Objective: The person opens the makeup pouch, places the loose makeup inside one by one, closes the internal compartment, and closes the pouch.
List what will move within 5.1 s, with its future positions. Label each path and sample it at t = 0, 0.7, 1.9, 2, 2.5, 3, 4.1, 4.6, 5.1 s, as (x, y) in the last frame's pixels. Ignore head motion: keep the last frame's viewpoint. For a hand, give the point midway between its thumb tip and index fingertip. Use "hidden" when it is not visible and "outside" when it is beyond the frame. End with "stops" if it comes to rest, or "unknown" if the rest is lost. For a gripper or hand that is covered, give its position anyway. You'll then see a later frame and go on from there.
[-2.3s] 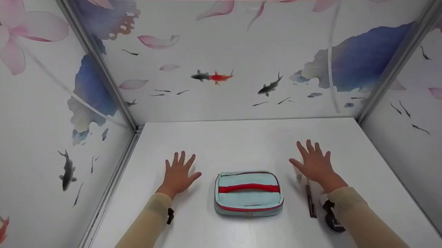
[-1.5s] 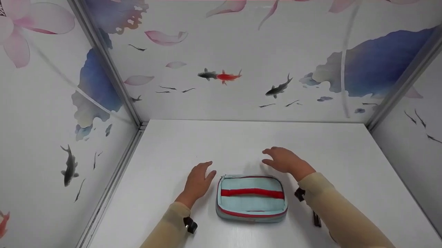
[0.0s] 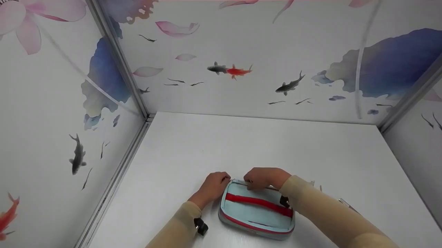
left hand: (233, 179) (235, 181) (230, 184) (230, 184) (225, 187) (224, 187) (221, 196) stops

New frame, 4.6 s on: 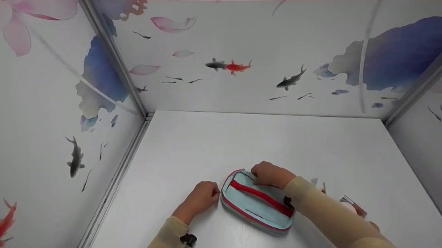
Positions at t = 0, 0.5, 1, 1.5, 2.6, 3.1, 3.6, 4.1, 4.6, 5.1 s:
left hand: (222, 195) (222, 196) (223, 200) (225, 202) (229, 207) (230, 210) (232, 213) (237, 215) (244, 220) (246, 220)

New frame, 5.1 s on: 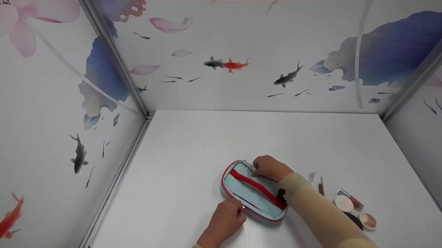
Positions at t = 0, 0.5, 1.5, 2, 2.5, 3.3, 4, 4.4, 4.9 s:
light blue makeup pouch with red handle and lining: (254, 193) (253, 191) (253, 189) (252, 189) (253, 191) (248, 193) (250, 196) (243, 193) (240, 196)
left hand: (244, 213) (243, 211) (247, 215) (241, 184) (253, 163) (237, 172) (254, 179) (241, 176) (237, 182)
right hand: (255, 174) (257, 173) (258, 171) (258, 170) (258, 170) (267, 175) (274, 170) (272, 183) (268, 200)

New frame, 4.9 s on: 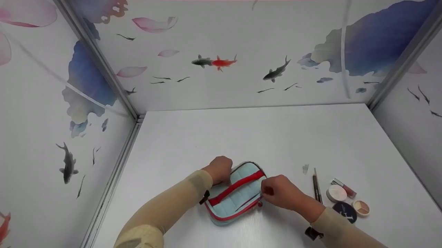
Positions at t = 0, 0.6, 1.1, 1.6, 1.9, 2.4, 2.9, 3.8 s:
right hand: (264, 195) (260, 203) (260, 205) (264, 204) (266, 203) (268, 201) (272, 197) (280, 191)

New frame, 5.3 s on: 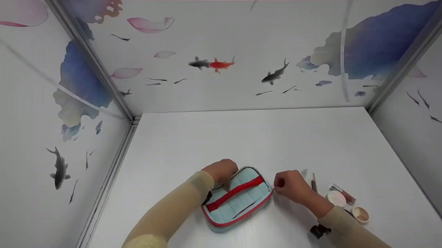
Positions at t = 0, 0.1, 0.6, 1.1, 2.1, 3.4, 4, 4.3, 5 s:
light blue makeup pouch with red handle and lining: (237, 198) (238, 198) (247, 200) stops
left hand: (235, 184) (236, 184) (249, 184) (250, 186) (250, 185) (250, 184) (246, 182) (237, 170) (215, 196)
right hand: (278, 188) (279, 188) (285, 189) (282, 185) (275, 176) (262, 171) (267, 174) (273, 176) (282, 189)

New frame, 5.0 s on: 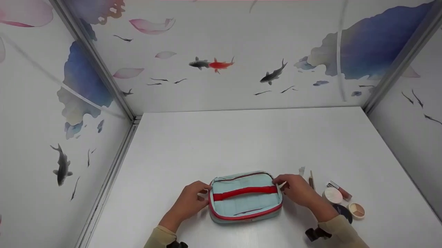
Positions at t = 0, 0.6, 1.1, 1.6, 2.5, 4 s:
left hand: (215, 193) (219, 192) (216, 180) (219, 166) (221, 170) (228, 156)
right hand: (280, 186) (282, 194) (281, 183) (280, 167) (275, 173) (317, 177)

